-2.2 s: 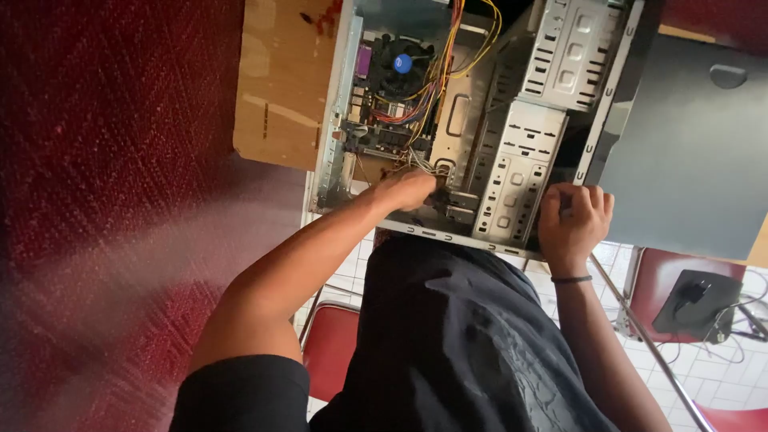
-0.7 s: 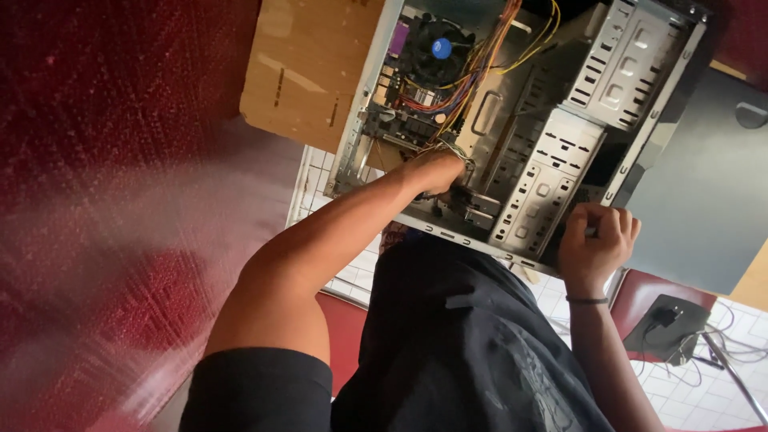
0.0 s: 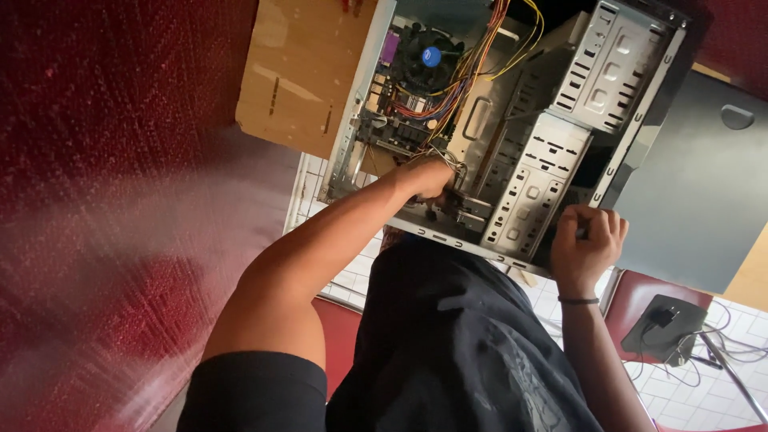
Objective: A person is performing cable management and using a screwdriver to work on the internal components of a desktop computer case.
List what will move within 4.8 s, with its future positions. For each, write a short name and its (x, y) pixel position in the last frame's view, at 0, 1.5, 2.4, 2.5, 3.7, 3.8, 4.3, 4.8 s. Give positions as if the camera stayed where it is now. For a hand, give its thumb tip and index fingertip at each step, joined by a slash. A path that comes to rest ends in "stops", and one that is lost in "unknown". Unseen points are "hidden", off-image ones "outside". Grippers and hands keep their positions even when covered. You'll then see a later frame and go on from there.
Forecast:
left hand: (425, 194)/(423, 190) (433, 193)/(438, 192) (440, 189)/(446, 187) (446, 190)/(453, 185) (443, 195)/(451, 193) (441, 187)/(449, 196) (445, 203)/(448, 190) (444, 191)/(449, 203)
right hand: (577, 220)/(569, 218) (565, 211)/(624, 197) (579, 189)/(629, 169) (580, 190)/(631, 168) (592, 193)/(631, 169) stops

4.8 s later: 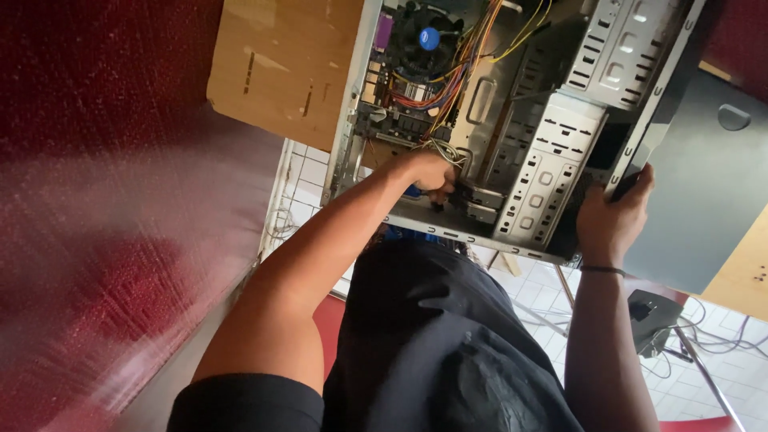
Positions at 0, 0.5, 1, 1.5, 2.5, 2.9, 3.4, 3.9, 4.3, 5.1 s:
right hand: (603, 188)/(646, 164) (602, 190)/(646, 166) (603, 193)/(647, 166) (602, 192)/(645, 167) (603, 192)/(646, 165) (604, 189)/(646, 168) (601, 190)/(642, 167) (601, 190)/(645, 166) (599, 189)/(647, 169) (587, 189)/(645, 172)

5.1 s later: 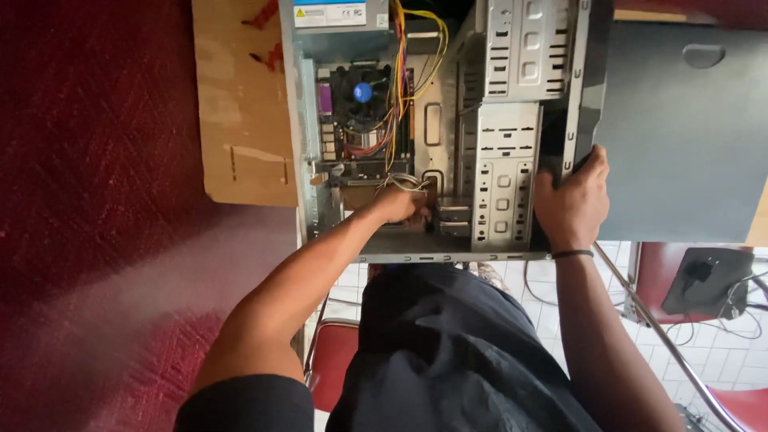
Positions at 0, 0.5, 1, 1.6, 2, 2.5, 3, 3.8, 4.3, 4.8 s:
left hand: (420, 213)/(420, 212) (432, 217)/(427, 209) (430, 215)/(429, 209) (425, 211)/(427, 208) (428, 213)/(430, 209) (435, 219)/(427, 213) (434, 213)/(431, 210) (409, 217)/(406, 210) (400, 237)/(397, 236) (409, 219)/(402, 219)

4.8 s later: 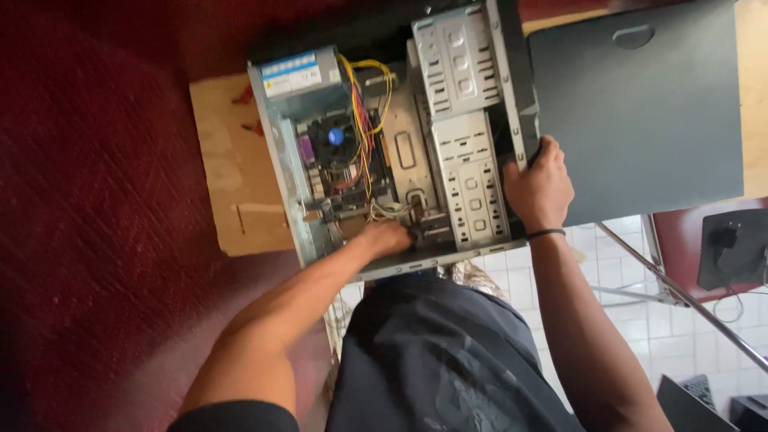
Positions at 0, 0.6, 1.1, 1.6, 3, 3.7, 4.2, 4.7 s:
cable bundle with black connectors: (407, 226) (396, 237) (408, 228) (413, 222) (416, 220) (410, 221) (403, 229) (409, 223)
left hand: (408, 241)/(401, 242) (401, 257)/(406, 250) (412, 249)/(410, 248) (413, 252)/(410, 245) (414, 234)/(411, 237) (412, 243)/(406, 239) (410, 246)/(407, 253) (406, 244)/(412, 242)

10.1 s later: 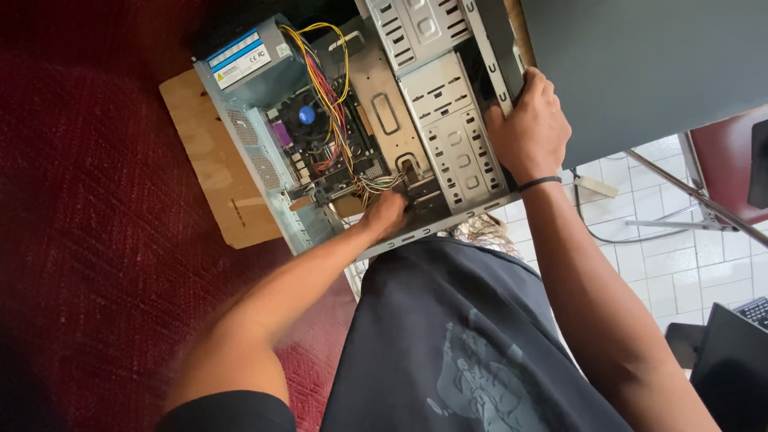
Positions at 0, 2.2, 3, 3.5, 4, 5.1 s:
left hand: (401, 215)/(398, 219) (399, 200)/(388, 212) (413, 205)/(413, 210) (413, 212)/(415, 208) (404, 210)/(404, 211) (410, 218)/(411, 205)

